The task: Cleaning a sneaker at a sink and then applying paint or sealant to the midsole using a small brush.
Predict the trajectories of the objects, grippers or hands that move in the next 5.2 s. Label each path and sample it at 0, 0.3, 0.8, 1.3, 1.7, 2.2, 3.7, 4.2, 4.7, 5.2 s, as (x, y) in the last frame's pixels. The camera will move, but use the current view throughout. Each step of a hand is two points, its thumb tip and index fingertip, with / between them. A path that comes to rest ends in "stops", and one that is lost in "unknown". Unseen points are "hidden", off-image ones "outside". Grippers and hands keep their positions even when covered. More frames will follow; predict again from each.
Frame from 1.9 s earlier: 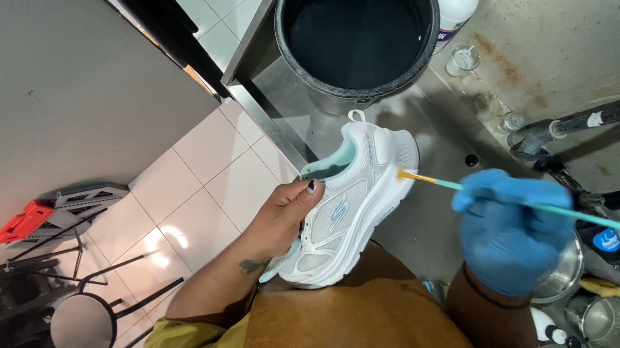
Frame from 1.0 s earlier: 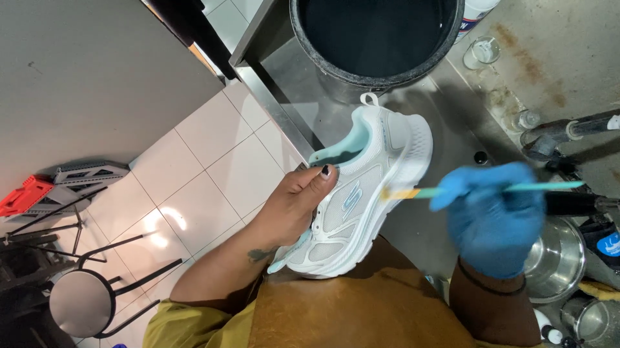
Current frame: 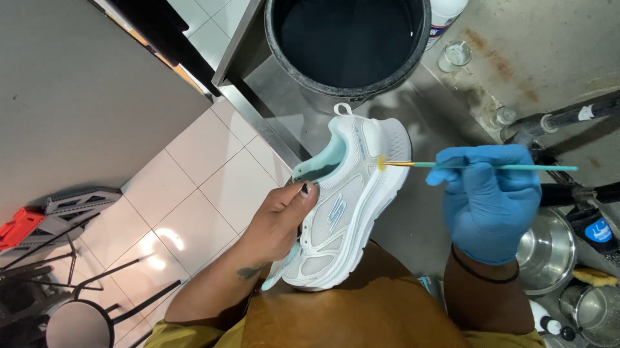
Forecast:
small teal-handled paintbrush: (477, 166) (471, 167) (422, 200) (420, 193) (411, 202) (414, 196) (413, 198) (409, 206) (403, 208) (409, 195)
left hand: (310, 188)/(294, 215) (308, 192)/(294, 218) (310, 188)/(318, 223) (316, 191)/(315, 233) (314, 190)/(313, 233) (314, 190)/(313, 233) (303, 185)/(318, 213) (303, 181)/(327, 203) (295, 178)/(325, 201) (289, 172)/(321, 202)
right hand: (474, 160)/(466, 159) (462, 160)/(452, 164) (418, 200)/(414, 200) (405, 191)/(404, 199) (405, 192)/(404, 199) (401, 191)/(394, 198) (400, 193)/(380, 204) (398, 194)/(389, 200) (394, 186)/(382, 192) (397, 178)/(389, 181)

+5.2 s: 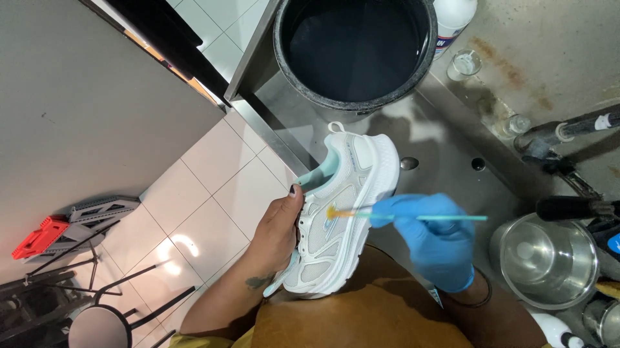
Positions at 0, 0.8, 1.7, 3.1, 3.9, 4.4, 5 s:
white and mint sneaker: (339, 213) (308, 192) (331, 166) (334, 211) (330, 218) (331, 220) (328, 224)
small teal-handled paintbrush: (407, 216) (535, 93) (500, 79) (415, 200) (394, 220) (423, 203) (418, 204)
left hand: (292, 190)/(324, 219) (274, 164)/(307, 173) (284, 158)/(318, 142) (314, 221)/(335, 177) (309, 236)/(330, 184) (304, 243)/(334, 187) (299, 249)/(327, 193)
right hand: (395, 198)/(388, 201) (540, 87)/(539, 88) (492, 75)/(489, 78) (419, 198)/(414, 203) (399, 212)/(373, 223) (430, 192)/(427, 191) (427, 197)/(417, 189)

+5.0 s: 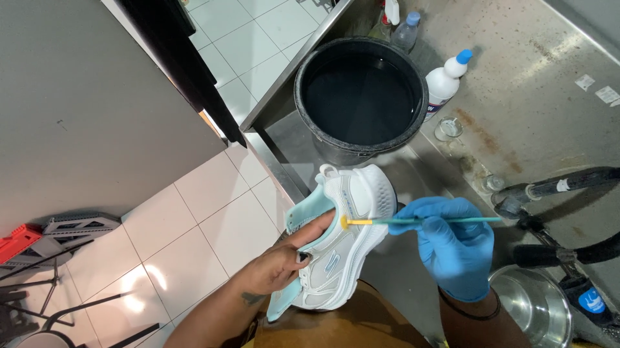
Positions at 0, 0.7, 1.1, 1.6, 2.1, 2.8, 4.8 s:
white and mint sneaker: (339, 237) (333, 252) (333, 256) (336, 260) (338, 261) (336, 263) (273, 282)
small teal-handled paintbrush: (420, 221) (425, 212) (425, 215) (425, 215) (427, 211) (430, 206) hidden
left hand: (313, 256)/(339, 211) (302, 270)/(342, 227) (300, 280)/(341, 234) (304, 281)/(342, 238) (303, 282)/(343, 241) (304, 284)/(339, 244) (243, 282)/(255, 275)
right hand: (428, 216)/(421, 209) (433, 213)/(422, 206) (432, 212)/(422, 207) (432, 212)/(423, 207) (434, 206)/(424, 202) (437, 203)/(427, 200) (230, 251)/(231, 250)

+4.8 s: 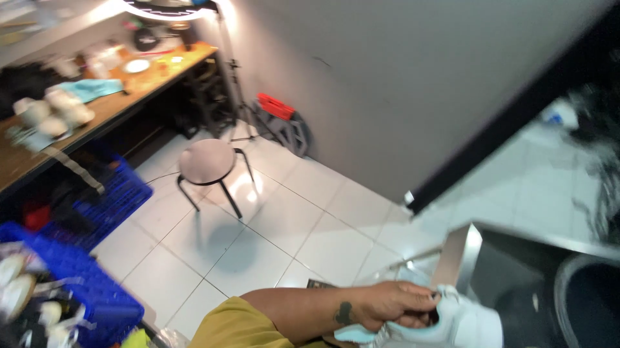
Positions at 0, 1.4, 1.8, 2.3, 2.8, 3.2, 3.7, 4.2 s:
white and mint sneaker: (450, 327) (334, 246) (250, 219) (116, 180) (31, 146) outside outside outside
small teal-handled paintbrush: hidden (390, 217) (286, 178) (141, 135) (40, 75) outside outside outside
left hand: (433, 298)/(438, 305) (324, 232)/(319, 252) (236, 210)/(248, 224) (104, 175)/(112, 193) outside/(38, 151) outside outside outside
right hand: (573, 299)/(555, 296) (382, 222)/(383, 221) (281, 176)/(282, 182) (142, 133)/(140, 133) (48, 78)/(42, 86) outside outside outside

